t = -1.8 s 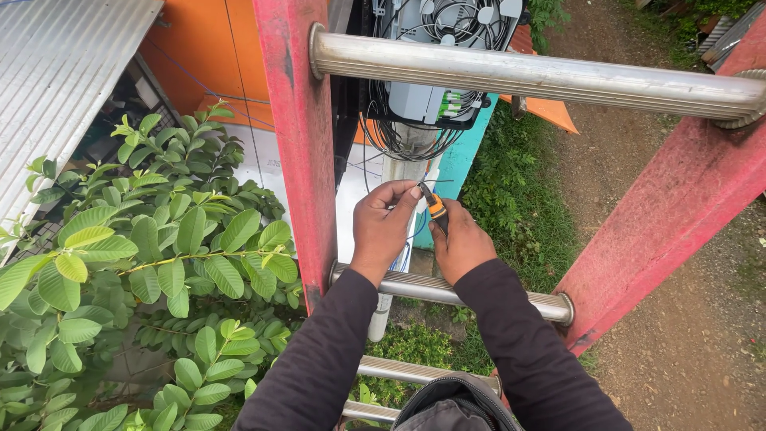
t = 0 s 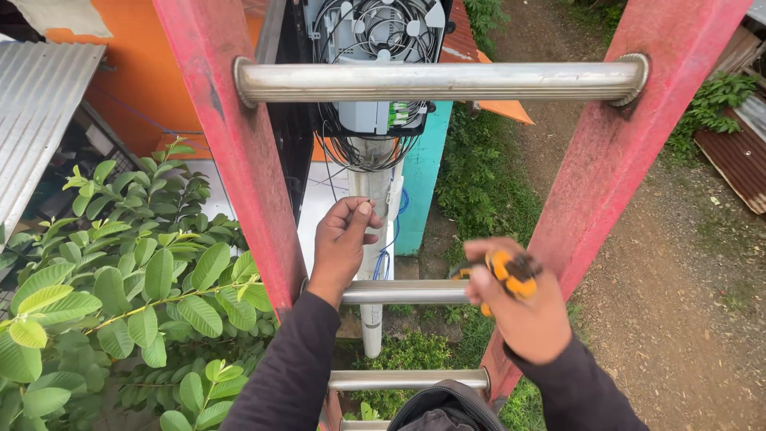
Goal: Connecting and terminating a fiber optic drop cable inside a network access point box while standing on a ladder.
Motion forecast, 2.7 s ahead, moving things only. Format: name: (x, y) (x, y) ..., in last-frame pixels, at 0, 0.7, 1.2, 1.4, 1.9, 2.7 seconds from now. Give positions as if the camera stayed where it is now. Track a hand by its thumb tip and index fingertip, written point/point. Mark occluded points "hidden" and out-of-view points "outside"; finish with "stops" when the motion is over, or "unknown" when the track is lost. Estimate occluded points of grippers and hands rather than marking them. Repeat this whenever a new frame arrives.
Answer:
thin black fiber drop cable: (370, 204) (357, 191) (367, 189) (365, 185) (366, 176) (378, 176)
left hand: (370, 206)/(377, 205) (356, 199)/(363, 200) (369, 199)/(377, 199) (364, 194)/(371, 194) (362, 190)/(371, 192) (385, 423)/(406, 405)

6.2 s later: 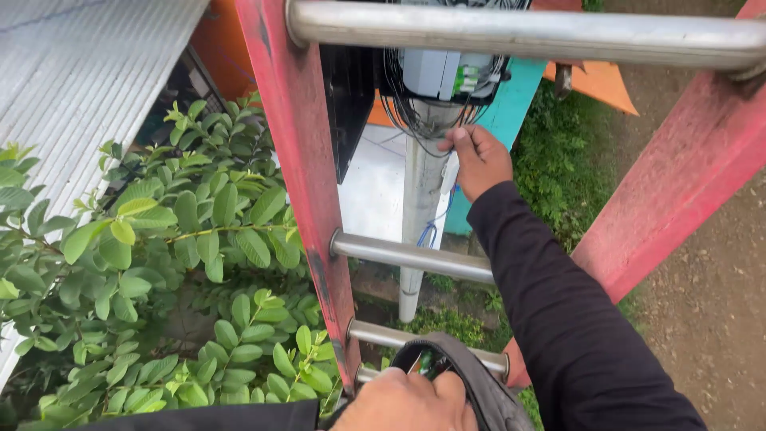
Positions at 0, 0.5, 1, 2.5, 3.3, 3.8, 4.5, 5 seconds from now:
thin black fiber drop cable: (443, 146) (458, 131) (461, 120) (460, 109) (457, 108) (452, 116) (437, 124) (424, 123)
small orange fiber stripper: hidden (450, 171) (447, 121) (428, 109) (426, 104) (433, 110) (414, 121) (401, 128)
right hand: (459, 136)/(447, 143) (469, 113)/(460, 128) (464, 118)/(459, 131) (443, 122)/(444, 128) (442, 116)/(445, 123) (446, 119)/(442, 125) (453, 122)/(441, 124) (440, 120)/(433, 122)

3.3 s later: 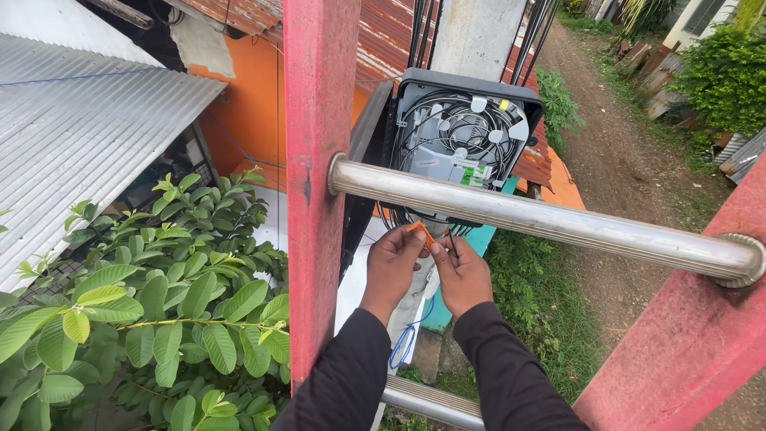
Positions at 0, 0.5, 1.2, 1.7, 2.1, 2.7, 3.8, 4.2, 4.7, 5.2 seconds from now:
thin black fiber drop cable: (448, 239) (442, 245) (428, 250) (416, 251) (409, 254) stops
small orange fiber stripper: (419, 232) (425, 239) (406, 246) (393, 251) (386, 232) (388, 228) (397, 237) (401, 239) stops
left hand: (423, 241)/(425, 233) (419, 238)/(430, 226) (469, 384)/(499, 367) (389, 247)/(390, 234) (388, 239)/(379, 222) (389, 235)/(375, 214) (398, 242)/(383, 219) (398, 243)/(388, 221) (377, 228)/(395, 234) (394, 236)/(398, 234)
right hand: (434, 246)/(436, 251) (437, 248)/(432, 252) (443, 251)/(431, 250) (433, 252)/(424, 250) (416, 263)/(413, 265) (416, 264)/(417, 271) (415, 259)/(417, 270) (416, 258)/(415, 261) stops

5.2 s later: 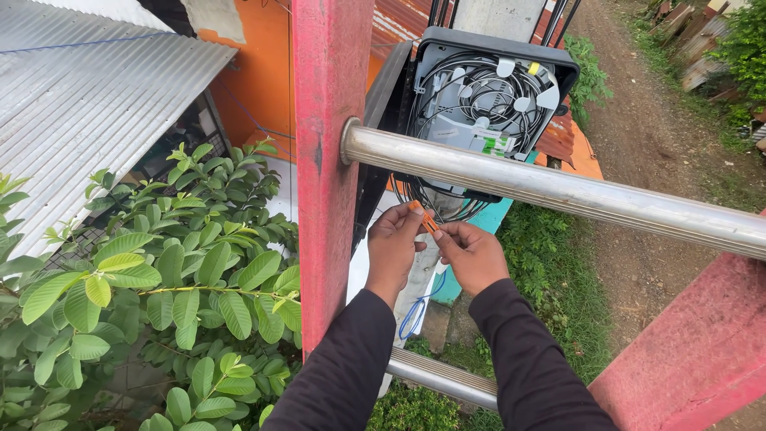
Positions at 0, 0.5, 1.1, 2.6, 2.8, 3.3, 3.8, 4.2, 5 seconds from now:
thin black fiber drop cable: (436, 231) (435, 232) (433, 231) (443, 231) (443, 230) (438, 226) (445, 240) (446, 235) (424, 252)
small orange fiber stripper: (423, 215) (424, 215) (423, 213) (391, 210) (405, 218) (387, 211) outside hidden hidden
left hand: (415, 209)/(420, 207) (419, 209)/(423, 207) (422, 209)/(422, 208) (408, 215)/(406, 213) (431, 218)/(430, 213) (420, 202)/(415, 206) outside outside (418, 248)/(414, 245)
right hand: (435, 233)/(434, 234) (435, 232)/(432, 234) (433, 235)/(432, 242) (450, 234)/(449, 238) (448, 236)/(447, 240) (443, 235)/(444, 238) (448, 241)/(452, 248) (450, 231)/(450, 236) (431, 264)/(431, 253)

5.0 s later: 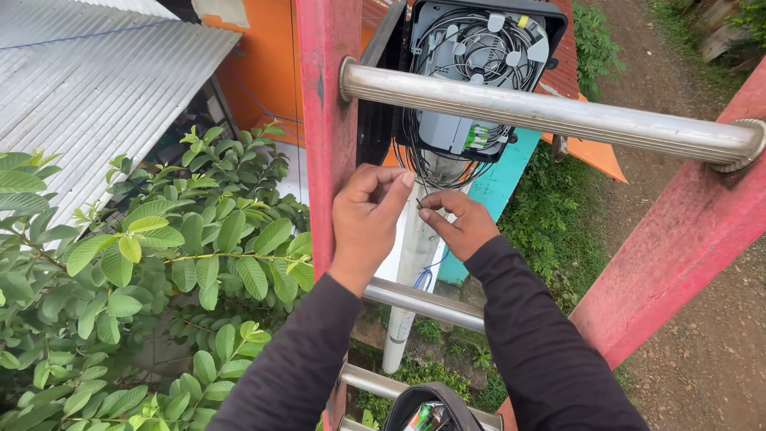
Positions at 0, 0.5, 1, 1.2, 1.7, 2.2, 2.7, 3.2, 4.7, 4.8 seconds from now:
thin black fiber drop cable: (420, 204) (375, 223) stops
green and white fiber connector: hidden outside outside (441, 423) (480, 379) (549, 403) hidden hidden hidden hidden
small clear plastic packet: hidden hidden outside outside (460, 383) (524, 411) hidden hidden hidden hidden
left hand: (410, 188)/(407, 187) outside/(338, 401) outside/(381, 411) outside/(417, 416) (451, 420)/(447, 408) outside/(487, 422) outside outside outside outside
right hand: (426, 212)/(427, 204) (417, 339)/(407, 314) outside/(455, 428) outside/(454, 424) (481, 405)/(464, 370) outside/(525, 403) outside outside outside outside/(580, 429)

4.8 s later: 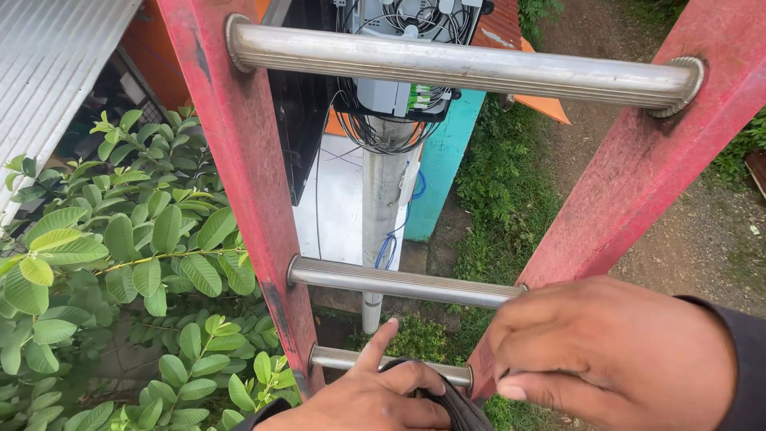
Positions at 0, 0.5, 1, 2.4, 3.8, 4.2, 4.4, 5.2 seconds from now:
green and white fiber connector: hidden (439, 350) hidden (435, 292) (425, 311) (445, 308) (464, 304) (457, 299)
small clear plastic packet: hidden (452, 335) hidden (441, 295) (437, 320) (436, 309) (445, 319) (418, 324)
left hand: outside (428, 381)/(430, 349) (444, 363)/(409, 352) (381, 226)/(412, 242) (438, 323)/(436, 306) (439, 327)/(439, 301) (441, 330)/(444, 307) (454, 327)/(451, 314)
right hand: (525, 412)/(534, 398) (462, 345)/(463, 319) (456, 375)/(483, 360) (487, 325)/(488, 309) (460, 329)/(449, 305) (471, 319)/(466, 299) (488, 313)/(484, 297) (464, 319)/(464, 291)

